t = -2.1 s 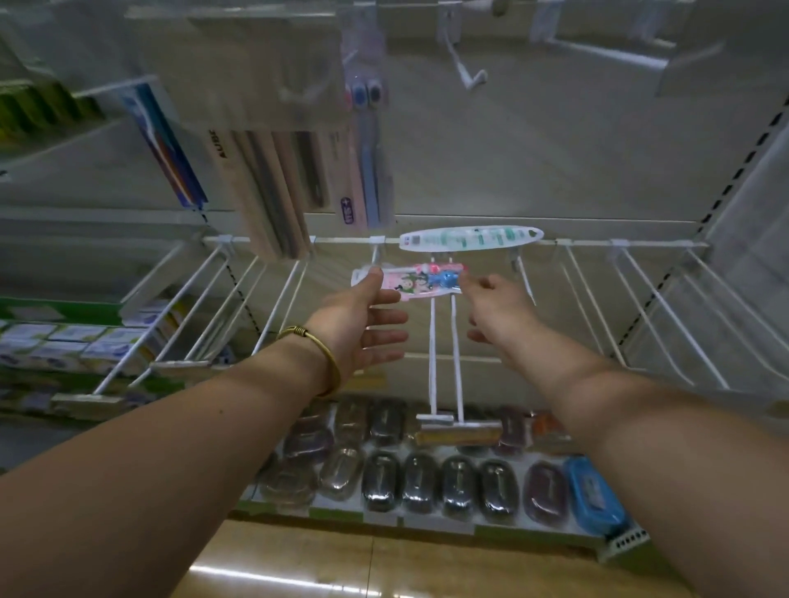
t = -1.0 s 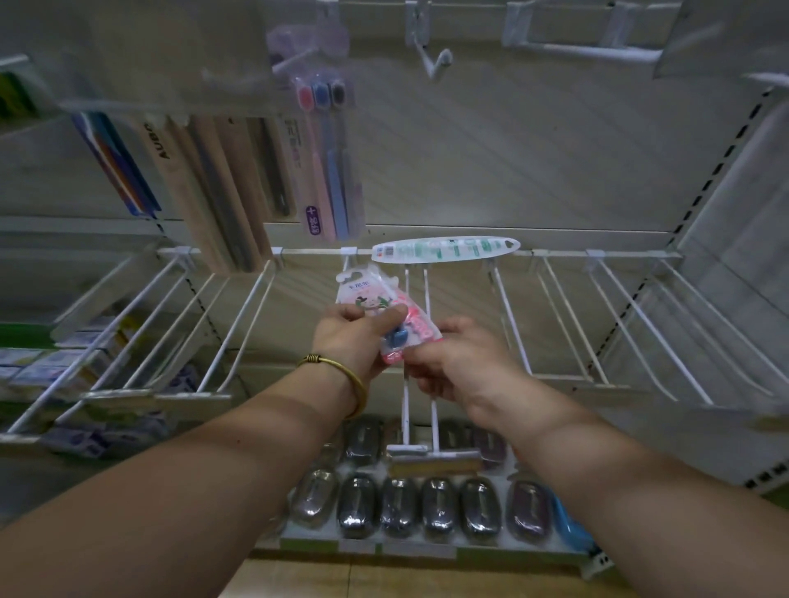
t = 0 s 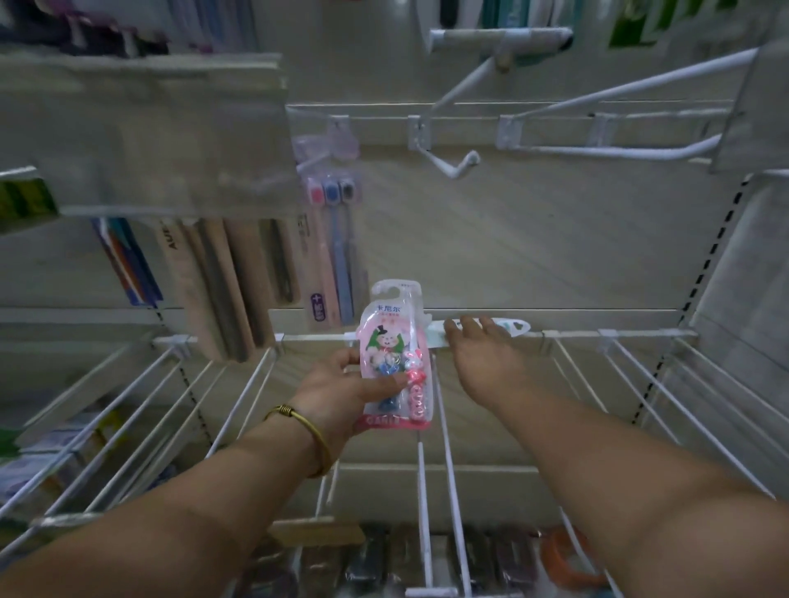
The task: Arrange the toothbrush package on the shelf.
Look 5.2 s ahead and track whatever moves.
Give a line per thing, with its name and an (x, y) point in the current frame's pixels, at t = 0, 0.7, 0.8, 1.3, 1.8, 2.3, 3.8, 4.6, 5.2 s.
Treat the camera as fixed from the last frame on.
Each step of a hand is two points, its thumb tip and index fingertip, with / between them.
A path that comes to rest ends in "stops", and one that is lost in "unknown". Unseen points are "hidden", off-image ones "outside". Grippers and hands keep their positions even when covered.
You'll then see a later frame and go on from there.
pink children's toothbrush package: (394, 358) (365, 374) (374, 388) (394, 468) (338, 546) outside outside hidden hidden
oval twin toothbrush package: (466, 329) (454, 328) (463, 323) (505, 474) outside outside hidden hidden hidden
left hand: (405, 385)/(388, 360) (382, 401)/(367, 381) (390, 413)/(372, 395) (420, 506)/(393, 473) outside/(353, 547) outside unknown
right hand: (469, 347)/(452, 317) (487, 343)/(478, 327) (492, 347)/(489, 338) (493, 432)/(487, 434) (441, 493)/(446, 462) (435, 533)/(445, 459) unknown

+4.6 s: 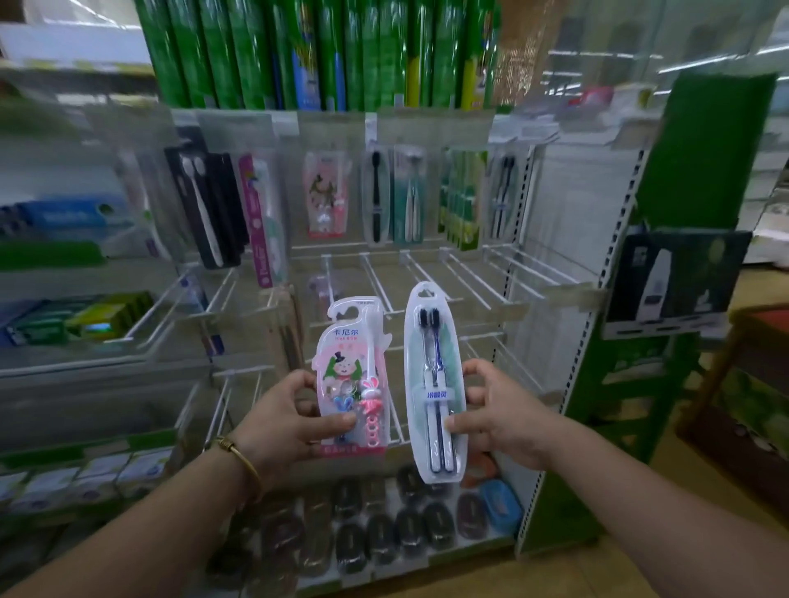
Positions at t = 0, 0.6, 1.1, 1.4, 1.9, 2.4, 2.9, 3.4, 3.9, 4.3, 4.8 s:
pink children's toothbrush package: (353, 380) (368, 312) (478, 247) (524, 227) (522, 221) (509, 221) (475, 225) (408, 223) (346, 221) (337, 209) (334, 200)
oval twin toothbrush package: (435, 382) (450, 306) (544, 246) (568, 218) (554, 201) (529, 195) (514, 195) stops
left hand: (354, 423)/(338, 390) (374, 353)/(355, 324) (486, 285)/(467, 261) (540, 257)/(509, 240) (537, 249)/(511, 235) (522, 245)/(498, 233) (488, 252)/(461, 240) (422, 254)/(395, 242) (357, 256)/(334, 238) (339, 249)/(322, 226) (337, 235)/(319, 211)
right hand: (446, 429)/(446, 381) (464, 353)/(462, 306) (555, 282)/(554, 246) (580, 251)/(581, 217) (568, 229)/(564, 197) (539, 225)/(532, 198) (528, 221)/(540, 205) (453, 226)/(451, 227) (357, 246)/(363, 216) (346, 238)/(352, 212) (344, 221)/(350, 195)

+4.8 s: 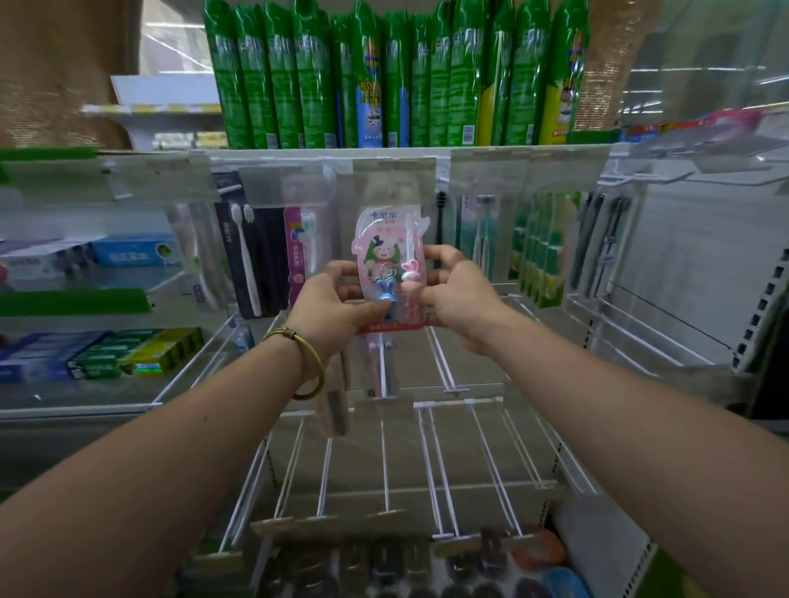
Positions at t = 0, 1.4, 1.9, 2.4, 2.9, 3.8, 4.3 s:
pink children's toothbrush package: (391, 259) (380, 245) stops
left hand: (392, 305)/(372, 272) (368, 359)/(367, 346) (200, 340)/(204, 338) (96, 268)/(116, 276) (134, 229)/(162, 255) (181, 215)/(209, 231) (172, 209)/(199, 233)
right hand: (401, 284)/(409, 252) (394, 294)/(398, 306) (248, 315)/(244, 331) (156, 260)/(181, 273) (178, 237)/(205, 245) (191, 208)/(217, 224) (206, 217)/(225, 233)

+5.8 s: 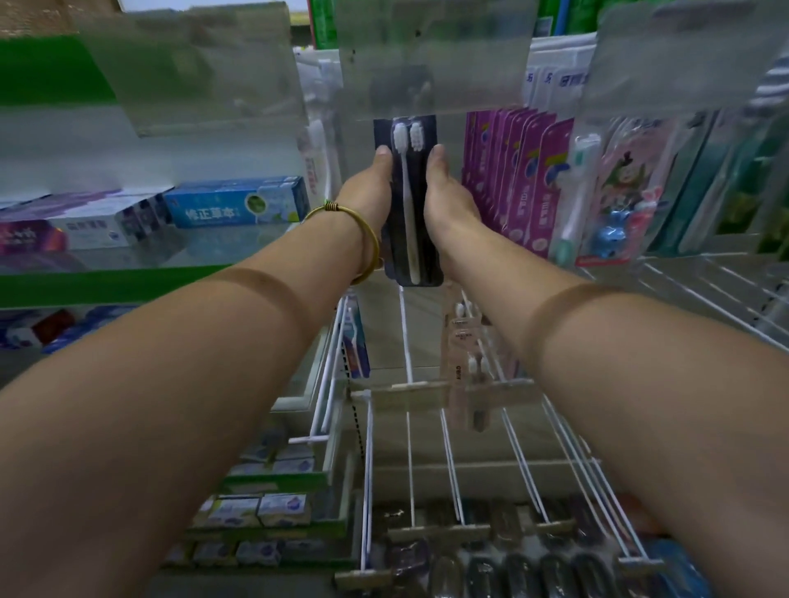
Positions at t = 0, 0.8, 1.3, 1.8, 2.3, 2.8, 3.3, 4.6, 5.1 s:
left hand: (393, 152)/(412, 192) (401, 169)/(395, 222) (532, 159)/(490, 203) (544, 123)/(528, 193) (519, 132)/(533, 195) (521, 141)/(532, 206) (625, 167)/(566, 220) (596, 162)/(573, 205) (624, 208)/(577, 253)
right hand: (434, 144)/(411, 176) (456, 202)/(455, 217) (657, 170)/(616, 181) (567, 153)/(554, 152) (553, 145)/(543, 150) (597, 156)/(570, 164) (745, 174)/(685, 185) (661, 154)/(609, 178) (774, 173)/(700, 192)

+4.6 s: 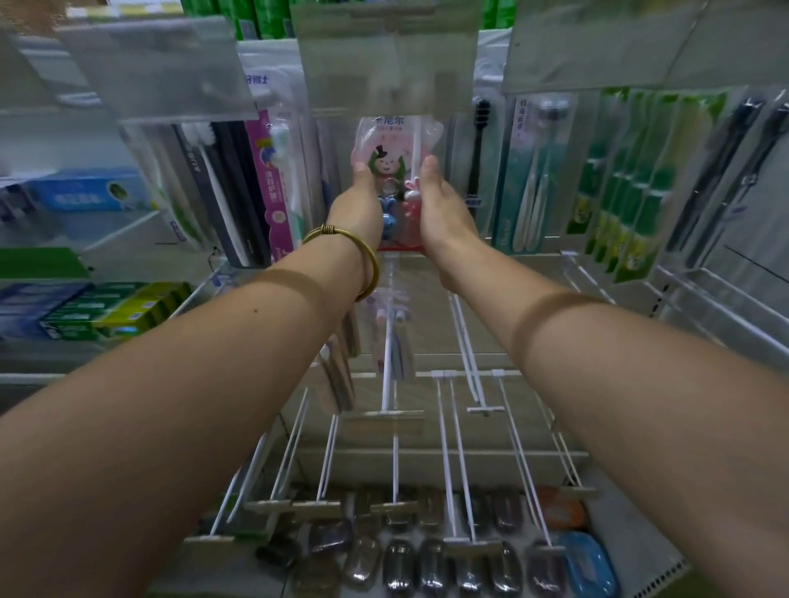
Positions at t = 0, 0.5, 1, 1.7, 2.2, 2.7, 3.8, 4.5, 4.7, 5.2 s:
left hand: (361, 161)/(374, 201) (362, 205)/(362, 247) (467, 191)/(454, 220) (466, 175)/(451, 184) (466, 166)/(443, 179) (476, 191)/(456, 206) (541, 169)/(510, 161) (547, 172)/(516, 172) (551, 183)/(533, 189) (648, 143)/(595, 181)
right hand: (430, 155)/(421, 176) (476, 176)/(468, 193) (529, 159)/(513, 171) (497, 160)/(474, 195) (486, 158)/(466, 200) (491, 188)/(475, 234) (543, 148)/(517, 184) (562, 162)/(541, 207) (578, 179)/(556, 221) outside/(697, 185)

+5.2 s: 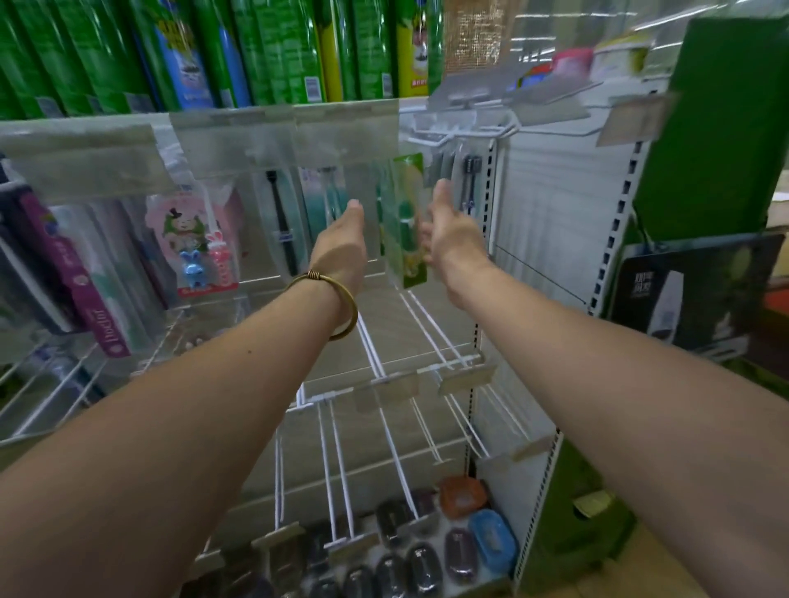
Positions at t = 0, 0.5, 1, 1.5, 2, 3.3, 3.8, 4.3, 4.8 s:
left hand: (356, 193)/(357, 218) (396, 186)/(374, 201) (402, 183)/(382, 194) (400, 183)/(392, 200) (374, 210)/(366, 233) (458, 199)/(440, 217) (455, 182)/(447, 211) (453, 199)/(437, 220) (458, 258)/(462, 282)
right hand: (437, 172)/(407, 215) (448, 168)/(418, 206) (416, 181)/(399, 200) (419, 181)/(400, 208) (482, 195)/(445, 229) (493, 177)/(474, 199) (476, 177)/(458, 199) (485, 181)/(463, 208) (541, 223)/(497, 270)

